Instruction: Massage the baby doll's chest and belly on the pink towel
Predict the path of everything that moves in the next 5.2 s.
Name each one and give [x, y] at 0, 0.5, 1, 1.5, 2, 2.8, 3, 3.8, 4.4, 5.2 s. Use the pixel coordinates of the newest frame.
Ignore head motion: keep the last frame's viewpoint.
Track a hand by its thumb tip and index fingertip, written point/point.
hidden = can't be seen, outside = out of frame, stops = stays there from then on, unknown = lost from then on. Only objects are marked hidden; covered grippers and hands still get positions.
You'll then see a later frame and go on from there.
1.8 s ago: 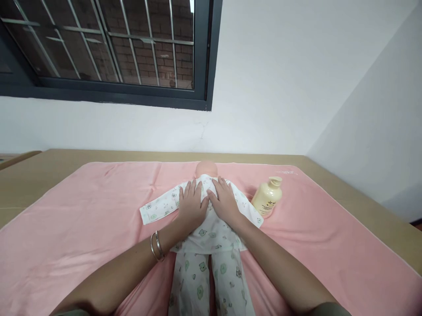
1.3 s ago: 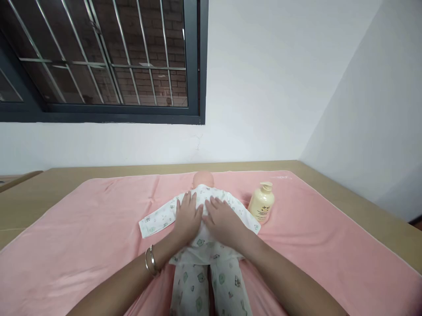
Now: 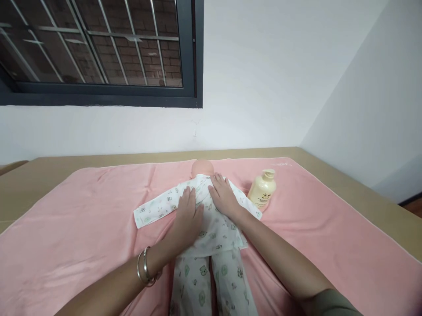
left hand: [200, 205]/[196, 189] [201, 201]/[196, 186] [201, 199]/[196, 185] [197, 194]/[194, 181] [198, 192]/[194, 180] [200, 207]/[198, 189] [200, 209]/[196, 189] [195, 211]/[185, 191] [223, 247]/[219, 248] [224, 252]/[231, 257]

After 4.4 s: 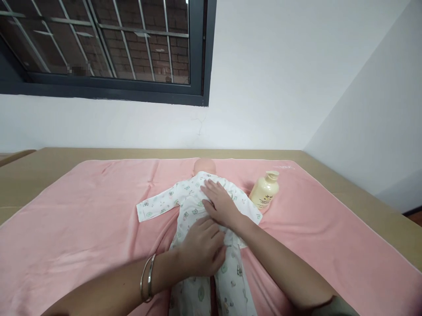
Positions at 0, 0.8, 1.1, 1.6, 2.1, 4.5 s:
left hand: [224, 244]/[220, 246] [224, 249]/[230, 254] [254, 240]/[255, 243] [246, 165]/[259, 173] [219, 180]/[235, 186] [201, 196]/[188, 181]
right hand: [206, 198]/[200, 185] [244, 174]/[235, 164] [292, 161]/[282, 148] [281, 187]/[271, 187] [261, 167]/[271, 189] [199, 205]/[192, 189]

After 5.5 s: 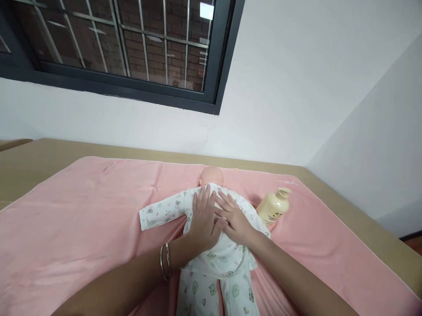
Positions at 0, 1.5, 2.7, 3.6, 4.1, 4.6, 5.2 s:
left hand: [222, 216]/[216, 191] [217, 217]/[213, 197] [207, 205]/[203, 189] [220, 230]/[226, 213] [215, 214]/[213, 201] [208, 202]/[205, 188] [213, 213]/[209, 196]
right hand: [214, 217]/[206, 201] [220, 197]/[221, 186] [221, 230]/[218, 206] [228, 208]/[226, 201] [219, 198]/[220, 186] [223, 214]/[218, 203] [217, 203]/[216, 191]

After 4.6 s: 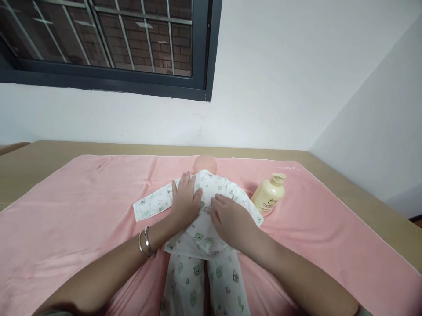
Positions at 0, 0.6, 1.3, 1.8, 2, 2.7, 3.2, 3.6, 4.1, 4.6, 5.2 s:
baby doll in white patterned pajamas: [204, 227] [206, 229] [206, 229] [208, 231] [207, 231] [206, 232] stops
left hand: [199, 192]/[197, 179] [204, 203]/[201, 186] [201, 200]/[201, 186] [208, 219]/[210, 201] [203, 199]/[204, 184] [203, 194]/[200, 179] [198, 197]/[199, 182] [201, 200]/[200, 182] [200, 192]/[197, 180] [199, 188]/[201, 182] [201, 193]/[197, 181]
right hand: [212, 204]/[210, 193] [208, 193]/[208, 181] [208, 200]/[207, 184] [214, 188]/[212, 184] [212, 190]/[211, 179] [212, 189]/[213, 178] [204, 209]/[202, 193] [205, 213]/[205, 194] [208, 203]/[210, 187] [205, 207]/[207, 190] [206, 206]/[205, 189]

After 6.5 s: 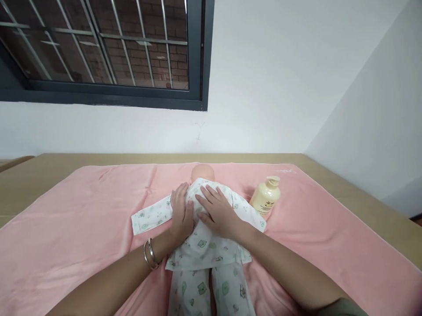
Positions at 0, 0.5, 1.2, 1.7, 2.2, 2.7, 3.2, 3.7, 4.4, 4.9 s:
left hand: [189, 200]/[188, 185] [190, 199]/[188, 184] [217, 173]/[228, 176] [246, 171]/[263, 177] [229, 189]/[248, 201] [208, 183]/[228, 187] unknown
right hand: [201, 210]/[197, 193] [203, 212]/[199, 195] [240, 195]/[235, 181] [278, 187]/[272, 187] [252, 173]/[263, 168] [198, 232]/[199, 195] [193, 252]/[193, 205] [194, 193]/[190, 179] [207, 217]/[198, 202] [206, 213]/[196, 202]

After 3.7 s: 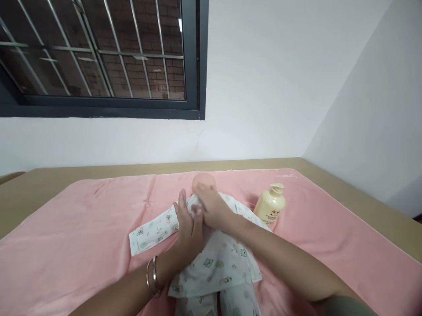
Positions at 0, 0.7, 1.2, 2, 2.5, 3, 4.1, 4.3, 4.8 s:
left hand: [200, 206]/[183, 190] [209, 223]/[192, 200] [205, 224]/[192, 202] [207, 212]/[204, 196] [205, 211]/[205, 198] [203, 207]/[201, 196] stops
right hand: [196, 205]/[191, 190] [211, 231]/[201, 215] [210, 226]/[198, 215] [214, 199]/[214, 192] [214, 201]/[216, 193] [213, 213]/[210, 199] [214, 201]/[214, 192] [215, 199]/[212, 192] [210, 212]/[210, 199]

